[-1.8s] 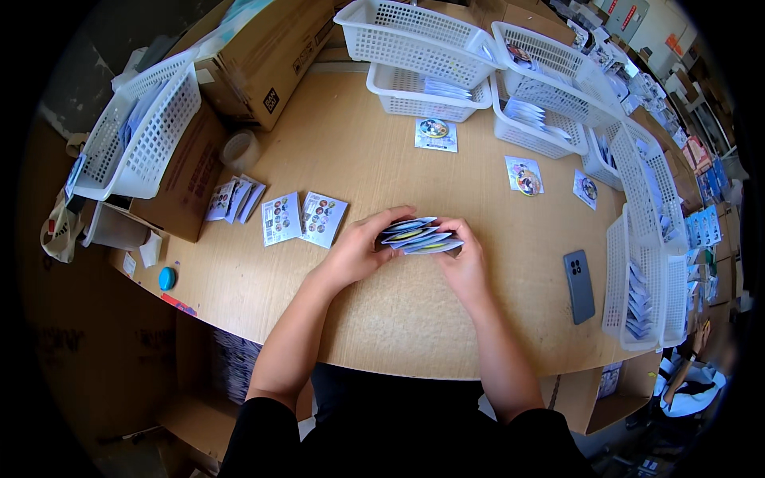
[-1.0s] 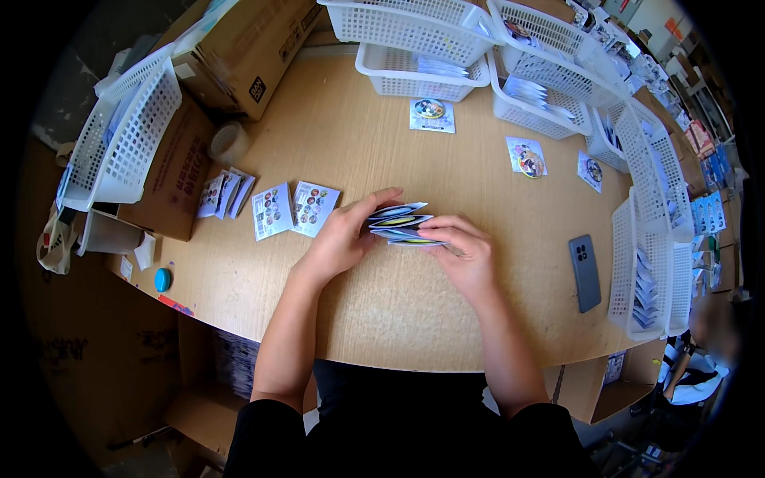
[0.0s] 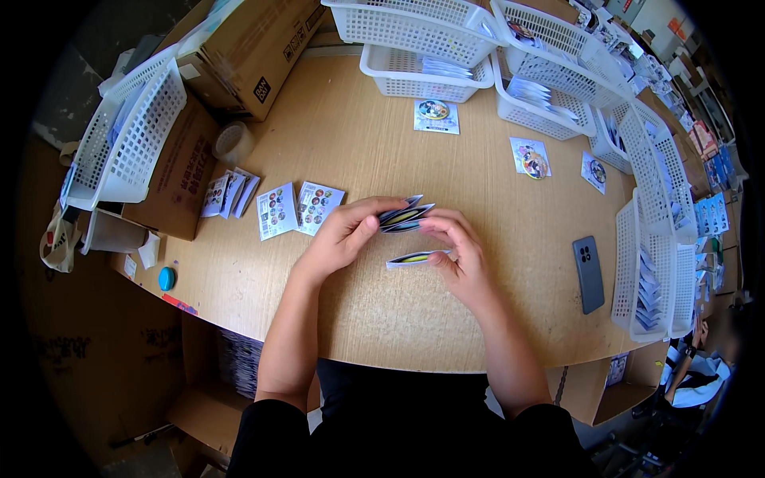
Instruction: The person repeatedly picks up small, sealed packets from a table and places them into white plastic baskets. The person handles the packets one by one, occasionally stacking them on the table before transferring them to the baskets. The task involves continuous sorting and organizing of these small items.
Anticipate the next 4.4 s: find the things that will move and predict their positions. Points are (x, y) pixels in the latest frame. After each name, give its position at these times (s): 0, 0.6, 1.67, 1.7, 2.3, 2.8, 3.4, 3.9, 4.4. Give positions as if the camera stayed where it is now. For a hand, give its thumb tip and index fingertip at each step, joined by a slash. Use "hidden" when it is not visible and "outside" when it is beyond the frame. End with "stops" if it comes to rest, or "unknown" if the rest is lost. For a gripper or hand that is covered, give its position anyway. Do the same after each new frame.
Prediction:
stack of white badge packets: (406, 219) (401, 251) (333, 231) (335, 227) (416, 257) (404, 282) (419, 266) (375, 210) (375, 185)
white printed badge packet: hidden hidden (442, 255) (441, 257) hidden hidden hidden (438, 247) (470, 67)
left hand: (393, 232)/(399, 199) (396, 291)/(410, 217) (395, 254)/(316, 187) (394, 250)/(319, 180) (413, 311)/(435, 221) (392, 342)/(430, 243) (395, 306)/(441, 230) (374, 210)/(392, 169) (380, 195)/(388, 161)
right hand: (419, 250)/(423, 221) (430, 251)/(431, 251) (453, 245)/(452, 248) (454, 245)/(451, 247) (448, 261)/(443, 261) (450, 297)/(441, 299) (433, 287)/(424, 260) (452, 216)/(437, 206) (493, 62)/(485, 58)

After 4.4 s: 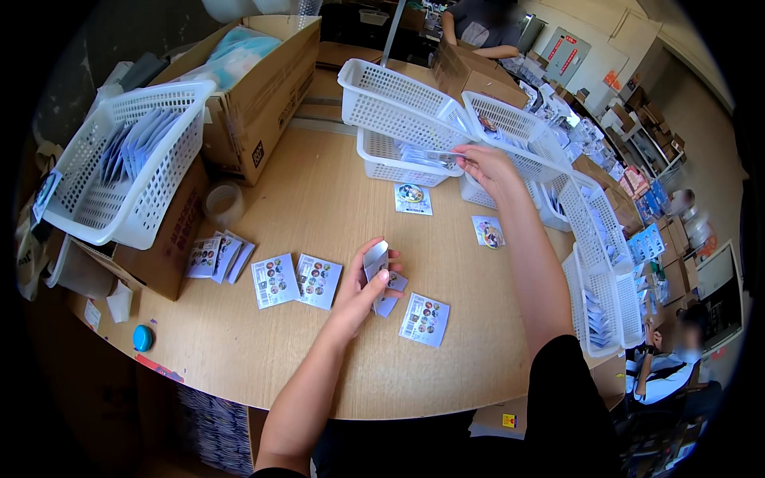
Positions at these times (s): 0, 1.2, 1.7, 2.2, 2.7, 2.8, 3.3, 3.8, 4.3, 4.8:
stack of white badge packets: (377, 261) (376, 258) (383, 263) (366, 257) (144, 95) (128, 103) hidden hidden hidden hidden
white printed badge packet: (317, 281) (317, 281) (317, 281) (317, 281) (317, 281) (317, 281) (317, 281) (326, 274) (336, 268) (345, 275)
white printed badge packet: (390, 295) (390, 295) (390, 295) (390, 295) (390, 295) (390, 295) (390, 295) (390, 295) (375, 278) (409, 286)
white printed badge packet: (443, 155) (380, 151) hidden hidden hidden hidden hidden hidden hidden hidden
left hand: (387, 269)/(383, 239) (389, 266)/(383, 237) (406, 288)/(386, 233) (345, 284)/(378, 224) (360, 234)/(375, 222) (358, 232)/(373, 220) (372, 233)/(377, 219) (357, 265)/(335, 240) (340, 271)/(336, 243) (334, 260)/(346, 254)
right hand: (463, 152)/(456, 148) (388, 152)/(384, 149) (390, 177)/(378, 168) (391, 242)/(382, 230) (160, 67)/(154, 62) (144, 76)/(138, 71) (123, 91)/(108, 93) (369, 252)/(366, 223) (378, 302)/(385, 268) (398, 307)/(427, 261)

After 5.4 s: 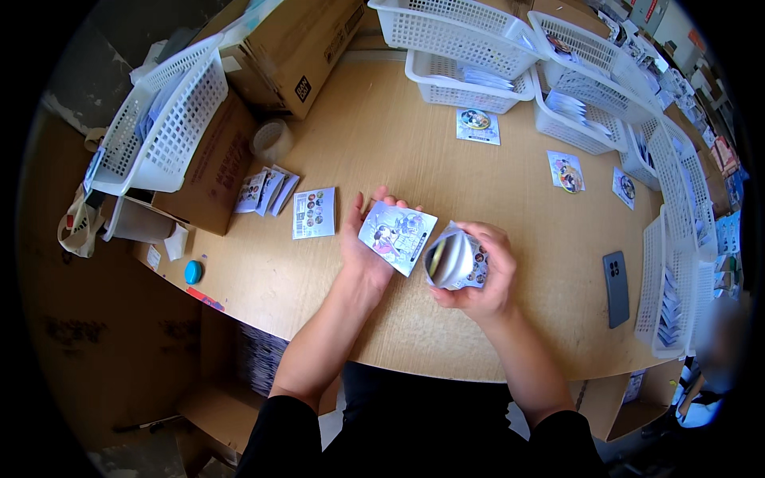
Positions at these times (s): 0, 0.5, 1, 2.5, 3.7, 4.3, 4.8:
white printed badge packet: (397, 237) (396, 240) (416, 242) (418, 240) (428, 255) (502, 119) (495, 31)
white printed badge packet: (454, 258) (453, 256) (452, 255) (611, 121) hidden hidden hidden
left hand: (359, 191)/(385, 188) (374, 203)/(414, 191) (413, 207)/(435, 205) (403, 193)/(425, 208) (415, 244)/(449, 207) (410, 191)/(433, 190) (427, 199)/(432, 206)
right hand: (424, 285)/(477, 231) (434, 284)/(484, 235) (430, 277)/(474, 234) (621, 125)/(620, 118) (440, 277)/(441, 263) (508, 129)/(521, 104) (500, 31)/(514, 23)

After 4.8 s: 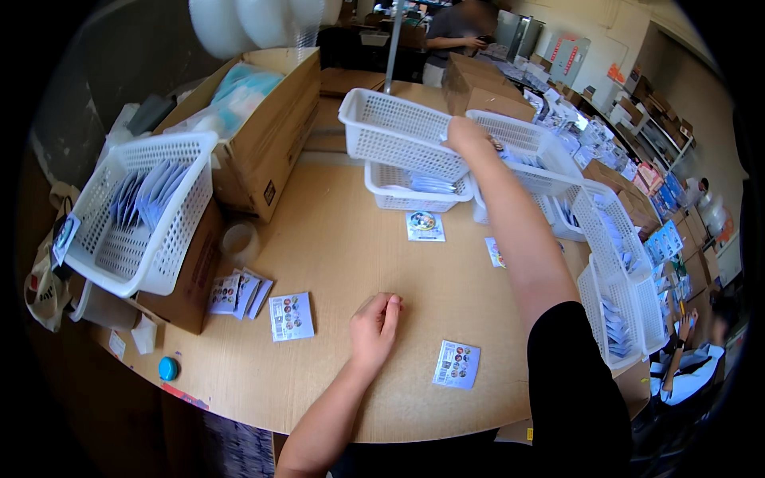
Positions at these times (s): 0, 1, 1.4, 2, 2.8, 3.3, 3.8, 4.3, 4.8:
white printed badge packet: (292, 317) (323, 307) (366, 310) (414, 325) (435, 345) (422, 330) (421, 333) (405, 309) (399, 302)
white printed badge packet: (457, 364) (450, 365) (451, 338) (447, 342) (454, 342) (458, 343) (466, 347) (478, 271) (454, 139)
left hand: (396, 298)/(399, 303) (323, 330)/(304, 284) (356, 330)/(358, 289) (421, 354)/(410, 298) (430, 372)/(441, 322) (426, 360)/(425, 308) (418, 355)/(420, 307) (417, 331)/(397, 286) (414, 326)/(390, 280)
right hand: (449, 135)/(461, 126) (449, 370)/(455, 339) (466, 331)/(453, 328) (450, 335)/(447, 328) (449, 330)/(455, 311) (450, 365)/(452, 322) (450, 367)/(462, 325) (485, 280)/(485, 277) (464, 133)/(468, 127)

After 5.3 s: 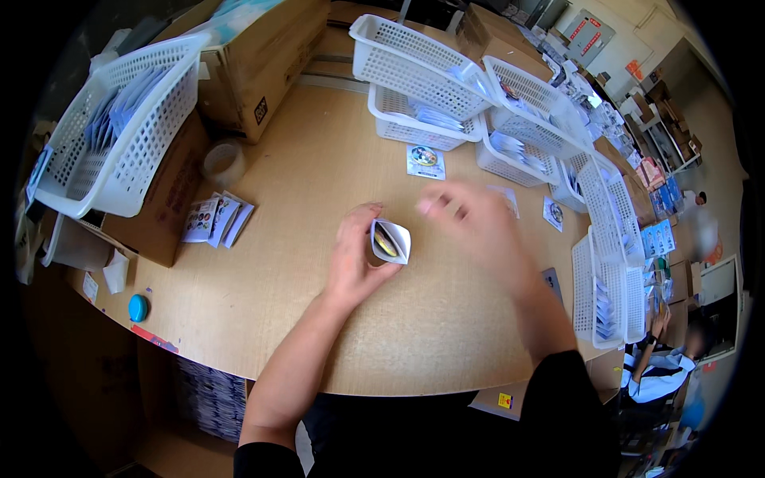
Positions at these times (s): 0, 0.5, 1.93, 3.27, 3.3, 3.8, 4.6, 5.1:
white printed badge packet: (390, 241) (428, 237) hidden hidden hidden hidden hidden hidden
small pile of white packets: (218, 220) (218, 220) (218, 220) (411, 277) (411, 279) (398, 273) (370, 245) (361, 222)
white printed badge packet: hidden hidden hidden hidden hidden (443, 281) (449, 257) (451, 112)
left hand: (401, 258)/(379, 208) (410, 271)/(397, 214) (293, 206)/(274, 185) (418, 279)/(408, 263) (421, 285)/(411, 262) (422, 314)/(416, 241) (378, 250)/(378, 215) (361, 228)/(359, 195)
right hand: (427, 206)/(431, 186) (442, 246)/(444, 230) (552, 158)/(545, 147) (403, 302)/(431, 236) (403, 304)/(430, 237) (406, 310)/(442, 254) (448, 252)/(460, 236) (459, 108)/(461, 97)

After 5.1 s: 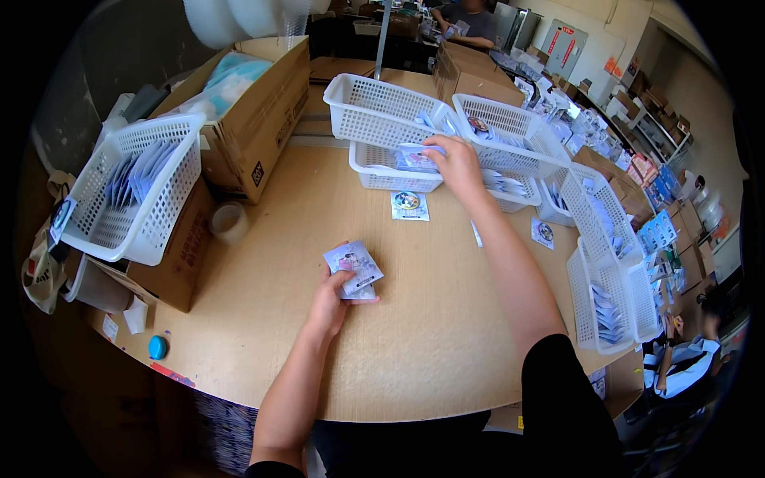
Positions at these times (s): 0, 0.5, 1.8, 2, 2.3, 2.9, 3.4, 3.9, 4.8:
small pile of white packets: (354, 269) (360, 271) (363, 274) (365, 274) (372, 278) (345, 276) (327, 279) (343, 270) (365, 340)
white printed badge packet: hidden hidden hidden hidden hidden (387, 274) (396, 273) (400, 264) (388, 261)
left hand: (351, 274)/(348, 245) (356, 273)/(353, 245) (362, 278)/(359, 246) (363, 279)/(361, 246) (380, 296)/(368, 244) (376, 301)/(346, 245) (309, 300)/(330, 247) (342, 265)/(347, 252) (426, 367)/(373, 297)
right hand: (426, 153)/(428, 142) (417, 158)/(415, 155) (430, 177)/(430, 173) (382, 267)/(376, 232) (373, 309)/(372, 244) (393, 284)/(375, 260) (395, 278)/(382, 273) (394, 273)/(392, 257) (383, 277)/(387, 246)

